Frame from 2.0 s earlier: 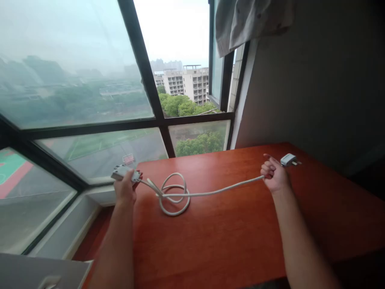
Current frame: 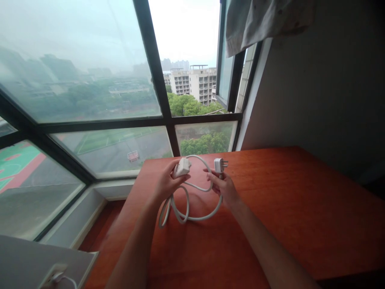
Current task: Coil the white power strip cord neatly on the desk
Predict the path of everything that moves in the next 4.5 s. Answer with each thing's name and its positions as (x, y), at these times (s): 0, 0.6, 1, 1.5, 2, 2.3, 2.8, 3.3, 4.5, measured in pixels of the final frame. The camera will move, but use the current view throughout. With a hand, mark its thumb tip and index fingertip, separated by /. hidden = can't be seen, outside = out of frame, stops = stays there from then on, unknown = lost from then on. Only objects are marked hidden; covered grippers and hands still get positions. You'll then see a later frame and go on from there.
white power strip with cord: (190, 189) (183, 192) (179, 192) (196, 187) (203, 189) (205, 182) (206, 179) (207, 177) (203, 187)
left hand: (189, 175)/(184, 164) (171, 162)/(165, 161) (169, 162)/(158, 163) (187, 182)/(182, 159) (197, 202)/(207, 185) (205, 208)/(220, 193) (215, 202)/(219, 190) (211, 200)/(214, 187) (192, 184)/(193, 177)
right hand: (208, 176)/(203, 171) (191, 192)/(192, 195) (177, 205)/(179, 199) (201, 177)/(203, 182) (210, 172)/(211, 175) (214, 169)/(216, 173) (217, 169)/(220, 170) (214, 168)/(216, 168) (216, 175)/(219, 173)

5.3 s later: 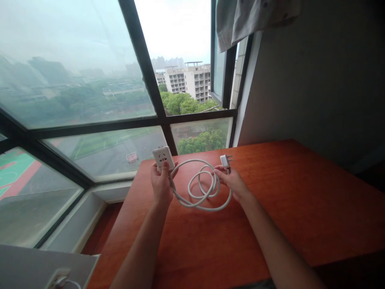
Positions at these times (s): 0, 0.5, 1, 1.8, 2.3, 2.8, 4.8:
white power strip with cord: (196, 183) (195, 177) (199, 183) (204, 189) (205, 190) (204, 189) (201, 197)
left hand: (167, 162)/(166, 162) (162, 161)/(162, 164) (169, 162)/(172, 167) (172, 163)/(180, 166) (183, 166)/(184, 172) (186, 169)/(184, 174) (193, 182)/(197, 181)
right hand: (214, 171)/(215, 169) (248, 160)/(242, 158) (233, 182)/(235, 182) (236, 196)/(225, 198) (219, 177)/(216, 163) (214, 180)/(208, 177) (233, 164)/(233, 156)

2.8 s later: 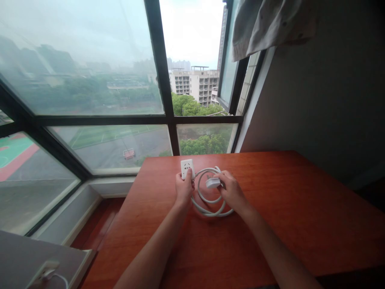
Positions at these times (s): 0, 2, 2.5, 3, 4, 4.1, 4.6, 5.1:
white power strip with cord: (208, 190) (204, 198) (206, 200) (206, 204) (210, 200) (213, 195) stops
left hand: (191, 169)/(188, 174) (200, 182)/(201, 182) (201, 190)/(199, 190) (207, 192)/(203, 189) (204, 185)/(205, 175) (206, 191)/(211, 183) (206, 197)/(210, 193) (201, 187)/(202, 187)
right hand: (218, 183)/(212, 179) (239, 169)/(238, 161) unknown

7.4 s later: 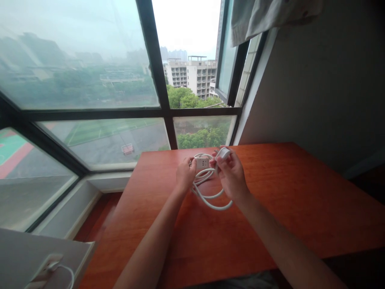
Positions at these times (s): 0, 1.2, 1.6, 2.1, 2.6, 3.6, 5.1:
white power strip with cord: (210, 178) (200, 176) stops
left hand: (195, 159)/(196, 159) (179, 167)/(180, 166) (168, 169)/(170, 166) (171, 172)/(174, 170) stops
right hand: (220, 158)/(222, 149) (228, 168)/(227, 166) (229, 170)/(227, 167) (225, 173)/(222, 170) stops

